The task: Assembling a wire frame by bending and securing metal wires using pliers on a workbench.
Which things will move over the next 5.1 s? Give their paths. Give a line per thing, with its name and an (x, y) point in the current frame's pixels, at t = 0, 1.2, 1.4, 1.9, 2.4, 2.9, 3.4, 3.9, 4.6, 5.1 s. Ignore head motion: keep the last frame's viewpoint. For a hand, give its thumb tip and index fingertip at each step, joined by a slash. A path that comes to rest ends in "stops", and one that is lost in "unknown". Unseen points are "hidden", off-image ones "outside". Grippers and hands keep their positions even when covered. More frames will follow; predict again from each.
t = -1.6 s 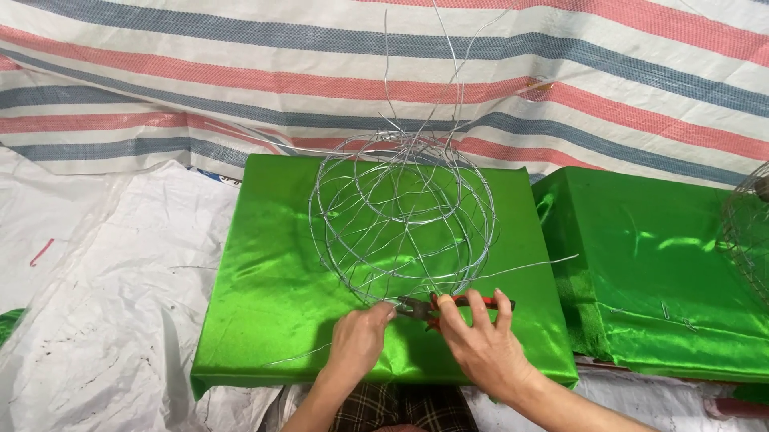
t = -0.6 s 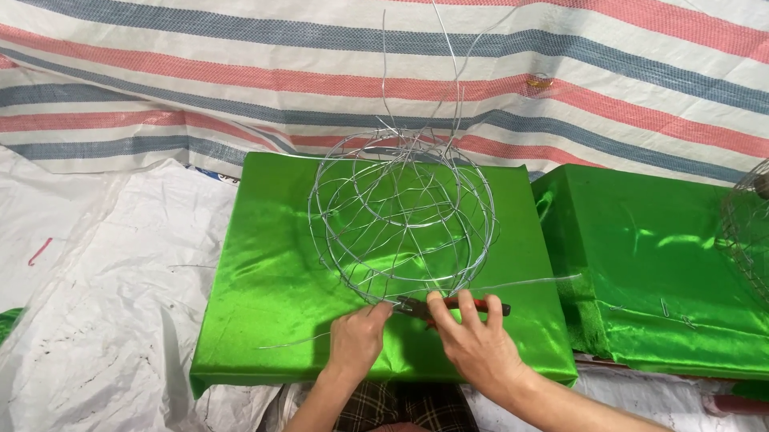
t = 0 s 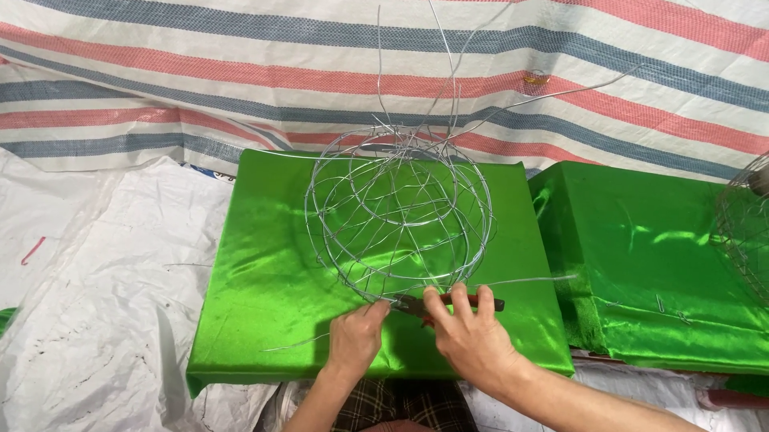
red and black pliers: (437, 308) (437, 315) (436, 319) (433, 333) (442, 342) (497, 327) (512, 338) stops
left hand: (385, 306)/(386, 308) (388, 309)/(390, 311) (390, 309)/(392, 311) (393, 307)/(394, 308) (407, 312)/(409, 310) (400, 295)/(401, 296) (393, 302)/(403, 294) (384, 317)/(398, 297) (408, 312)/(421, 308) (423, 315)/(415, 284)
right hand: (450, 331)/(443, 313) (456, 319)/(454, 292) (446, 319)/(453, 300) (469, 327)/(453, 300) (482, 350)/(451, 325) (508, 333)/(493, 314) (500, 285)/(492, 268) (451, 301)/(444, 299) (431, 294)/(423, 284) (467, 297)/(472, 287)

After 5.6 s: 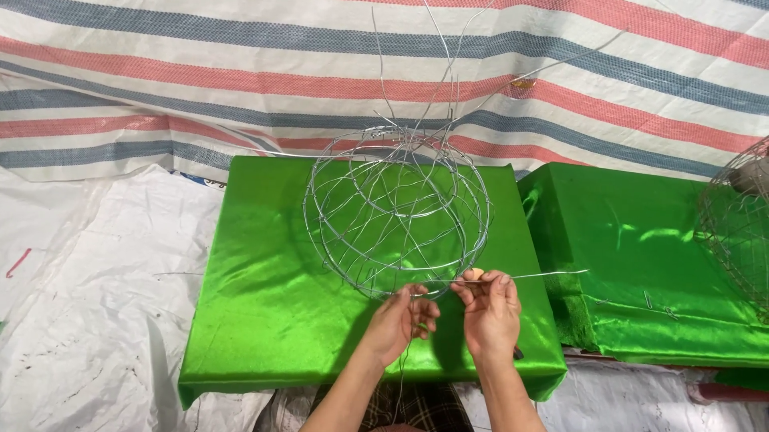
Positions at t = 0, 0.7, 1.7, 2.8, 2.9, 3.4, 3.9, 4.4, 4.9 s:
left hand: (407, 288)/(427, 293) (417, 289)/(419, 312) (423, 288)/(426, 312) (416, 288)/(435, 287) (417, 292)/(437, 290) (414, 305)/(419, 281) (416, 285)/(408, 254) (421, 268)/(410, 273) (427, 276)/(429, 270)
right hand: (503, 276)/(486, 279) (452, 280)/(435, 279) (450, 269)/(435, 282) (431, 259)/(437, 261) (427, 261)/(433, 265) (421, 243)/(431, 254) (421, 245)/(428, 253) (418, 240)/(420, 246) (460, 216)/(444, 209)

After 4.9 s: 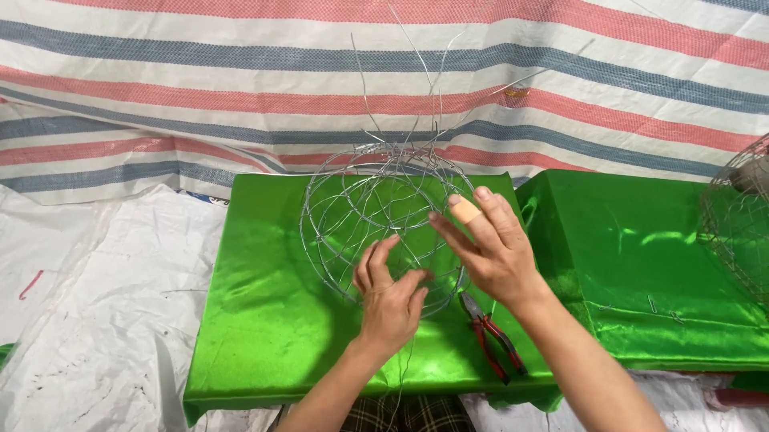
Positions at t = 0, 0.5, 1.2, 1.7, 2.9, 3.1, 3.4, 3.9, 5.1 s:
round silver wire frame: (389, 229) (395, 230) (400, 229) (402, 232) (404, 231) (406, 230) (406, 232) (406, 231) (398, 228)
left hand: (422, 286)/(424, 280) (438, 304)/(439, 294) (443, 303)/(438, 307) (440, 302)/(429, 305) (421, 292)/(425, 277) (422, 293)/(428, 264) (422, 292)/(432, 266) (423, 290)/(437, 269) (431, 294)/(432, 260)
right hand: (449, 226)/(432, 220) (430, 263)/(441, 238) (420, 287)/(423, 271) (440, 259)/(439, 255) (442, 276)/(432, 262) (447, 278)/(428, 266) (443, 276)/(431, 269) (450, 295)/(452, 285) (406, 321)/(401, 311)

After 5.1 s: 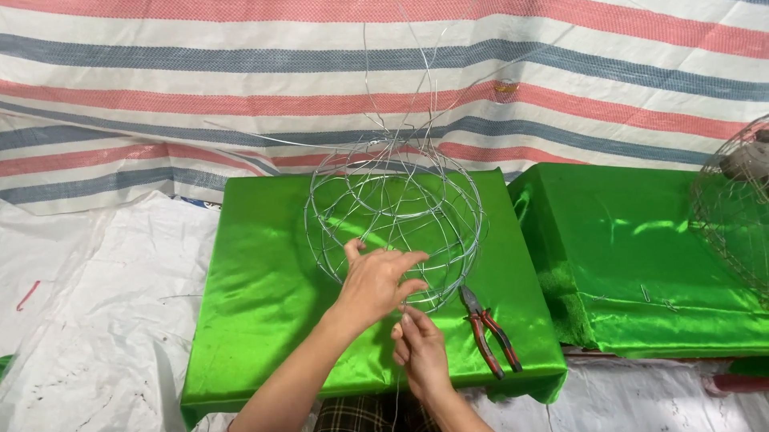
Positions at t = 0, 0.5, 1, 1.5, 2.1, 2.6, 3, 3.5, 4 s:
left hand: (427, 290)/(426, 257) (422, 293)/(422, 267) (421, 291)/(425, 266) (423, 290)/(425, 269) (427, 292)/(420, 279) (433, 293)/(425, 285) (435, 289)/(434, 276) (422, 290)/(428, 285) (428, 296)/(438, 280)
right hand: (403, 318)/(398, 308) (415, 302)/(421, 298) (418, 294)/(421, 306) (447, 324)/(443, 343) (423, 338)/(422, 310) (428, 343)/(418, 334) (429, 347)/(420, 341) (441, 346)/(424, 356) (462, 303)/(455, 336)

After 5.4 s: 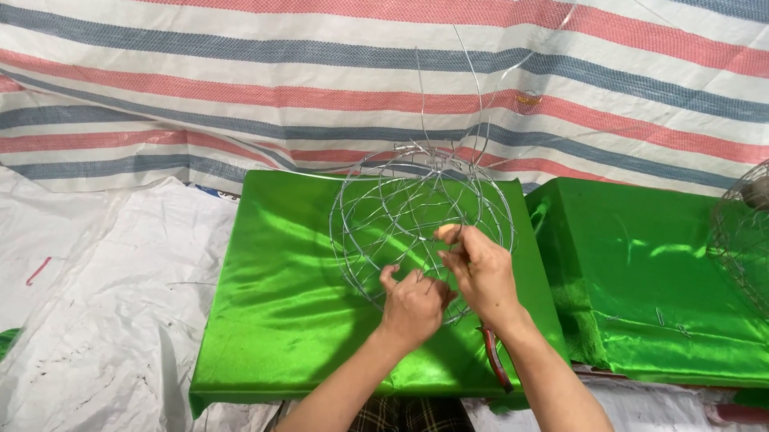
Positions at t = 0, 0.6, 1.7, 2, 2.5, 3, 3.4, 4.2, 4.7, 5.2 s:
red and black pliers: (493, 347) (493, 347) (496, 335) (500, 335) (463, 379) (434, 343) (430, 348) (428, 353) (440, 358) (494, 300)
left hand: (434, 289)/(440, 298) (448, 294)/(441, 268) (438, 311)/(430, 281) (415, 308)/(413, 291) (449, 284)/(448, 281) (446, 277)/(445, 288) (446, 271)/(444, 283) (440, 274)/(444, 282) (444, 265)/(443, 281) (443, 256)/(445, 259)
right hand: (439, 251)/(443, 242) (439, 262)/(442, 263) (482, 360)/(503, 352) (501, 354)/(504, 353) (468, 430)/(431, 371) (442, 398)/(420, 351) (440, 402)/(413, 353) (425, 392)/(429, 377) (451, 415)/(413, 361) (507, 309)/(498, 285)

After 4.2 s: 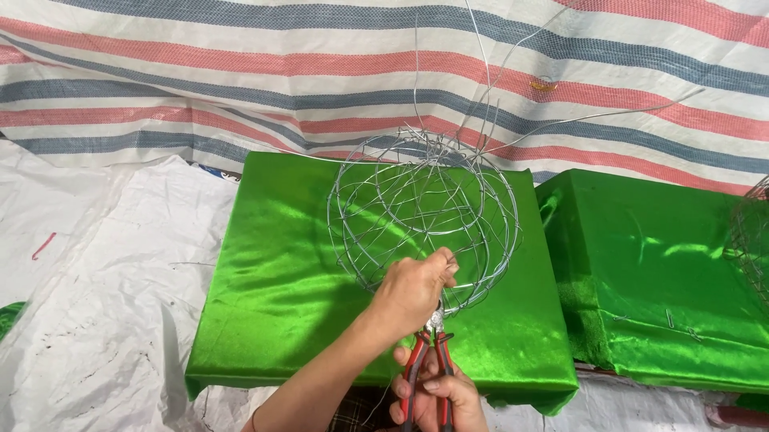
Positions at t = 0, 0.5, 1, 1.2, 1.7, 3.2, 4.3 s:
red and black pliers: (430, 352) (442, 357) (504, 299) (497, 295) (490, 288) (478, 282) (532, 317)
left hand: (447, 268)/(451, 276) (451, 259)/(450, 276) (451, 251)/(453, 253) (450, 247)/(451, 253) (450, 246)/(450, 259) (433, 219)/(445, 236) (420, 230)/(419, 200)
right hand: (426, 389)/(430, 373) (451, 413)/(414, 355) (516, 308)/(508, 283) (499, 303)/(498, 270) (513, 299)/(498, 279) (478, 289)/(490, 267) (537, 345)/(534, 322)

